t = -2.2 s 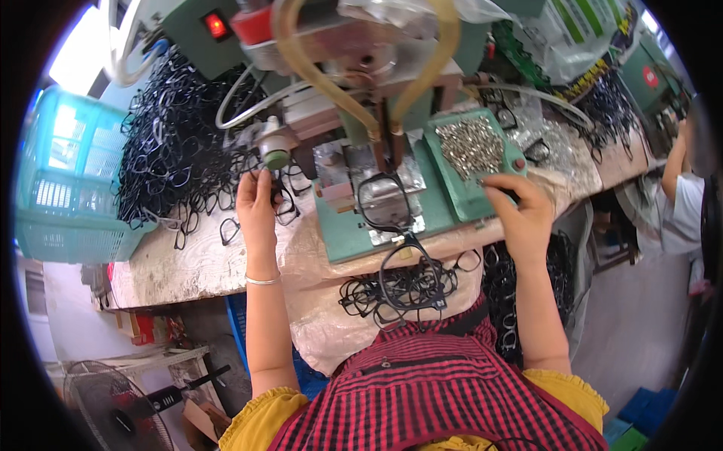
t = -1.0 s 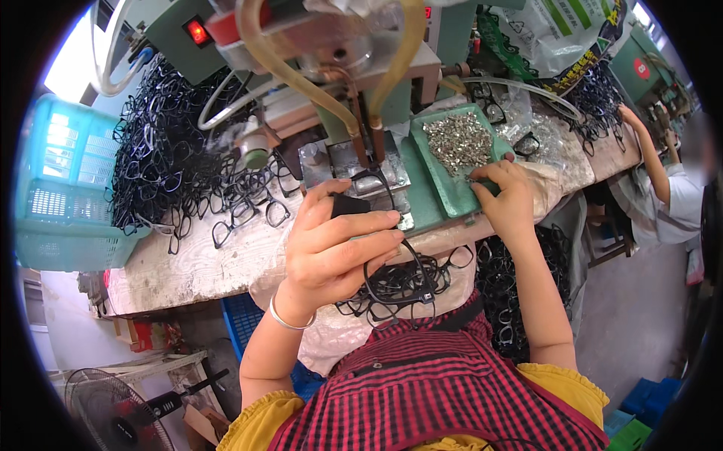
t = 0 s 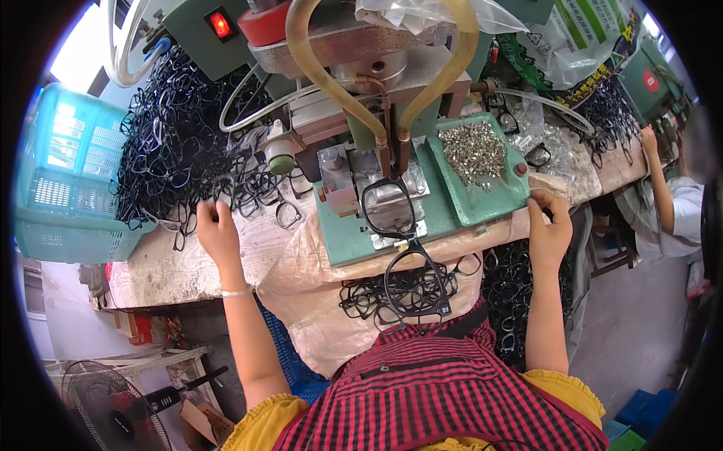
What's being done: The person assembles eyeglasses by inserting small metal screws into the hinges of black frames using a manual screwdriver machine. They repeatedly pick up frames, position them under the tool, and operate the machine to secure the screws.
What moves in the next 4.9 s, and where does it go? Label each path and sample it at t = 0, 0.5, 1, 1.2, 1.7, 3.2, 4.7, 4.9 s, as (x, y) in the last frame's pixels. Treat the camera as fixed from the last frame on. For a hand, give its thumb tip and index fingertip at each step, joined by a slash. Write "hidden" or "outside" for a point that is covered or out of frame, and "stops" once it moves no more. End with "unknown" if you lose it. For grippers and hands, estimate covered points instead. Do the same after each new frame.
black eyeglass frame: hidden (253, 229) (234, 241) (214, 246) (217, 219) (409, 246) hidden hidden
black eyeglass frame: hidden hidden hidden hidden hidden (239, 236) (402, 244) (405, 244)
left hand: (225, 202)/(223, 206) (242, 208)/(249, 206) (212, 256)/(217, 228) (199, 263)/(209, 230) (268, 208)/(269, 186) (227, 216)/(231, 216) (387, 284)/(384, 267) (240, 259)/(235, 240)
right hand: (530, 201)/(530, 195) (454, 174)/(451, 164) (412, 160)/(413, 147) (421, 155)/(417, 142) (400, 188)/(410, 130) (526, 213)/(528, 205) (479, 182)/(485, 180) (493, 183)/(496, 178)

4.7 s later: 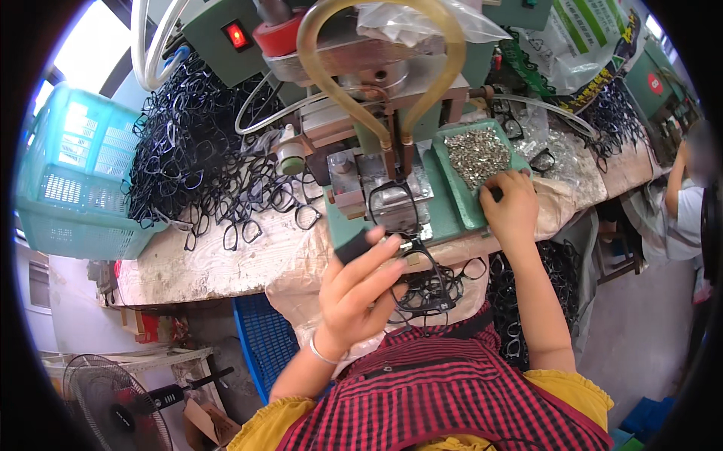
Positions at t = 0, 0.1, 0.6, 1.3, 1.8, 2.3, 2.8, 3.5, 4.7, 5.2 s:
black eyeglass frame: hidden hidden (281, 212) (270, 202) (411, 244) (409, 245) (411, 240) (411, 240) hidden hidden
black eyeglass frame: hidden hidden hidden hidden hidden hidden (280, 164) (275, 209) (418, 239) (406, 244)
left hand: (396, 281)/(393, 264) (256, 253)/(251, 234) (279, 205)/(283, 194) (240, 202)/(250, 203) (391, 258)/(376, 263) (400, 268)/(397, 255) (308, 177)/(298, 169) (278, 204)/(278, 204) (416, 268)/(416, 246) (259, 205)/(255, 187)
right hand: (488, 188)/(494, 186) (501, 189)/(504, 184) (520, 207)/(519, 198) (419, 172)/(430, 142) (462, 168)/(465, 126) (492, 193)/(496, 188) (499, 174)/(499, 169) (419, 169)/(429, 137) (497, 192)/(499, 187) (509, 180)/(511, 174)

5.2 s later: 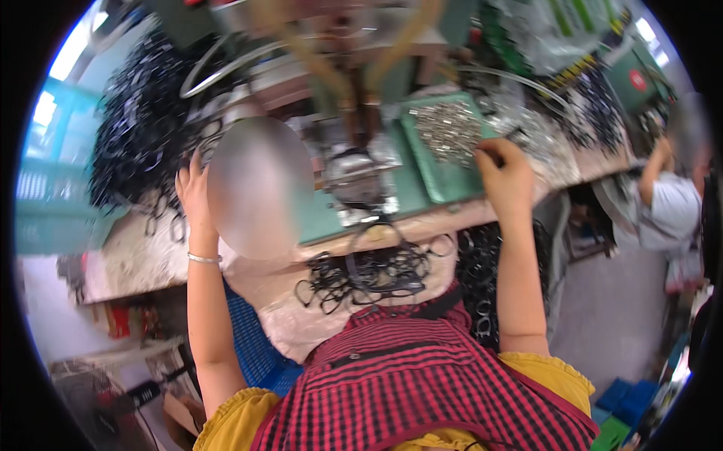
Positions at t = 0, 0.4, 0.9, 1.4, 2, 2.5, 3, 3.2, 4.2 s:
black eyeglass frame: hidden (212, 162) (217, 188) (159, 147) (385, 214) (389, 213) (389, 213) (389, 213) hidden
left hand: (218, 181)/(214, 162) (211, 155)/(207, 151) (198, 177)/(212, 172) (154, 131)/(195, 119) (367, 193)/(387, 201) (249, 360)/(262, 328) (217, 365)/(228, 345) (181, 197)/(186, 178) (212, 152)/(211, 145)
right hand: (482, 156)/(483, 149) (470, 167)/(475, 164) (430, 128)/(431, 117) (369, 152)/(386, 100) (478, 171)/(481, 162) (463, 154)/(467, 147) (489, 152)/(492, 143) (480, 167)/(480, 157) (475, 174)/(483, 160)

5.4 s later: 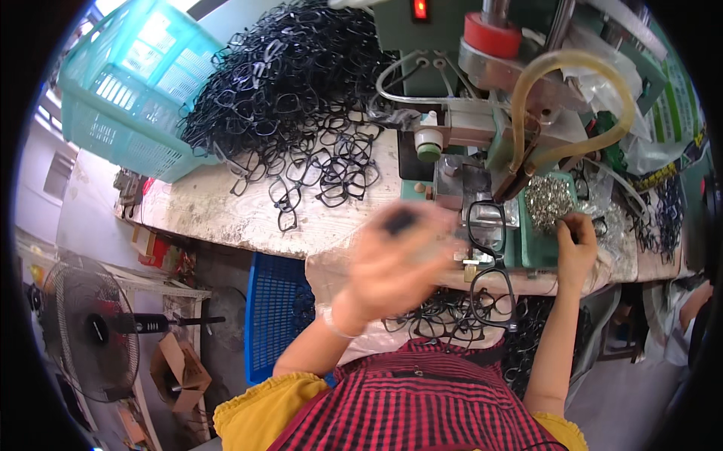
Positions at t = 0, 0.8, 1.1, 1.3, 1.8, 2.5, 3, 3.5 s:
black eyeglass frame: hidden hidden (311, 152) (342, 185) (416, 241) (493, 261) stops
left hand: (435, 258)/(450, 242) (258, 179)/(255, 181) (308, 138)/(312, 148) (331, 175)/(335, 178) (449, 229)/(466, 225) (337, 232)/(331, 212) (252, 184)/(256, 173) (292, 161)/(288, 162)
right hand: (561, 221)/(565, 219) (572, 261)/(574, 255) (514, 197)/(523, 177) (505, 198)/(522, 173) (515, 220)/(531, 171) (559, 240)/(562, 238) (560, 220)/(560, 212) (526, 215)/(527, 205)

